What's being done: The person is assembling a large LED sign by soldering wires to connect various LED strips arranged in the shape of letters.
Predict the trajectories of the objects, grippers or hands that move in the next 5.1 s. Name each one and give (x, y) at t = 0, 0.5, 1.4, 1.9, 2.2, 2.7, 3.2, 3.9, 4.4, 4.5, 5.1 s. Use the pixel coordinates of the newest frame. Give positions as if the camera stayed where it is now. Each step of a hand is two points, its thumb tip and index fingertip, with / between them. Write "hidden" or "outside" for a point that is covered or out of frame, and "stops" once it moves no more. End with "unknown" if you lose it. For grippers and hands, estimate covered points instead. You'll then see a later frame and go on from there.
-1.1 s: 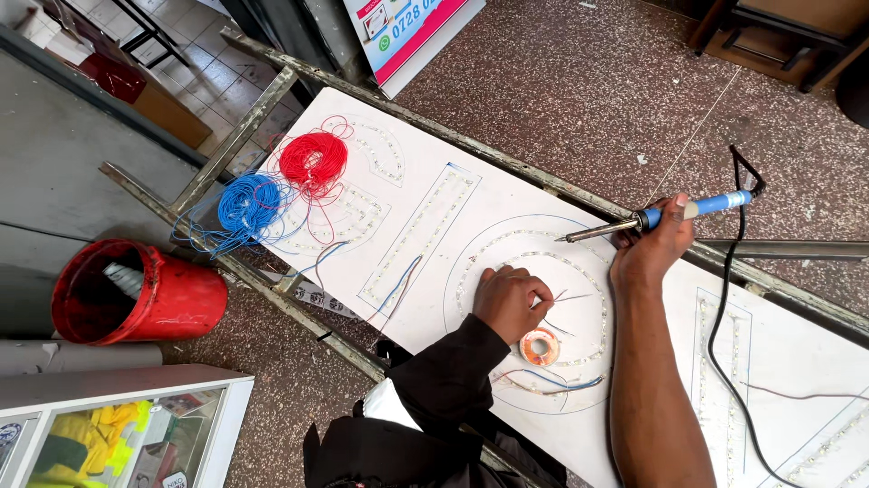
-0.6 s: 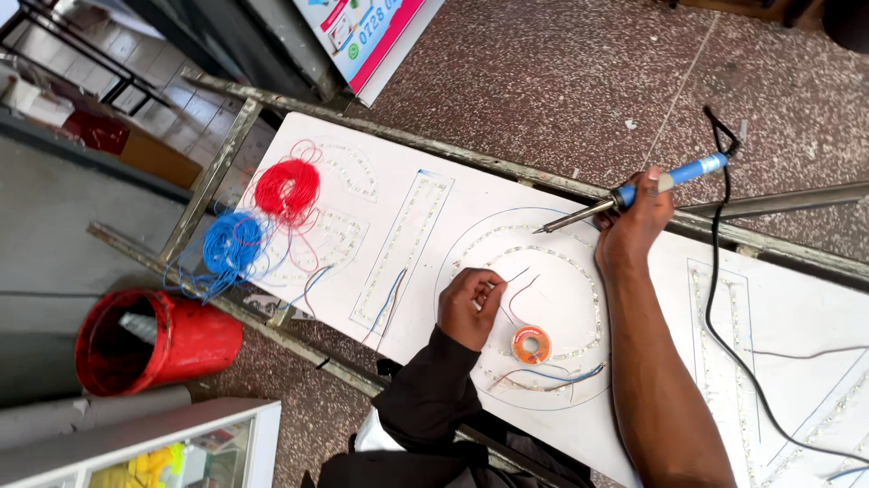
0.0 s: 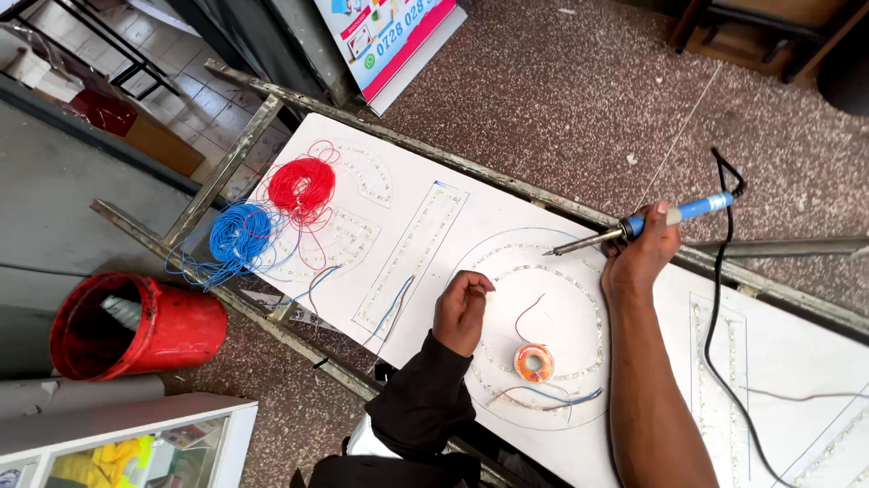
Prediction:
blue-handled soldering iron: (638, 225) (629, 222) (629, 222) (628, 226) (618, 230) (598, 232) (570, 236) (560, 234) stops
short blue wire piece: (494, 283) (491, 271) (466, 286) (470, 280) (481, 285) (479, 280) (476, 279) stops
left hand: (477, 295)/(491, 291) (478, 286)/(493, 275) (450, 286)/(463, 286) (465, 287)/(467, 279) (476, 289)/(476, 288) (471, 284)/(475, 280) (464, 286)/(471, 283) (464, 281)/(470, 278) stops
right hand: (666, 202)/(639, 219) (658, 198)/(633, 214) (657, 196)/(634, 213) (653, 202)/(631, 217) (638, 206)/(627, 227) (616, 207)/(608, 222) (580, 213)/(580, 229) (569, 210)/(577, 229) stops

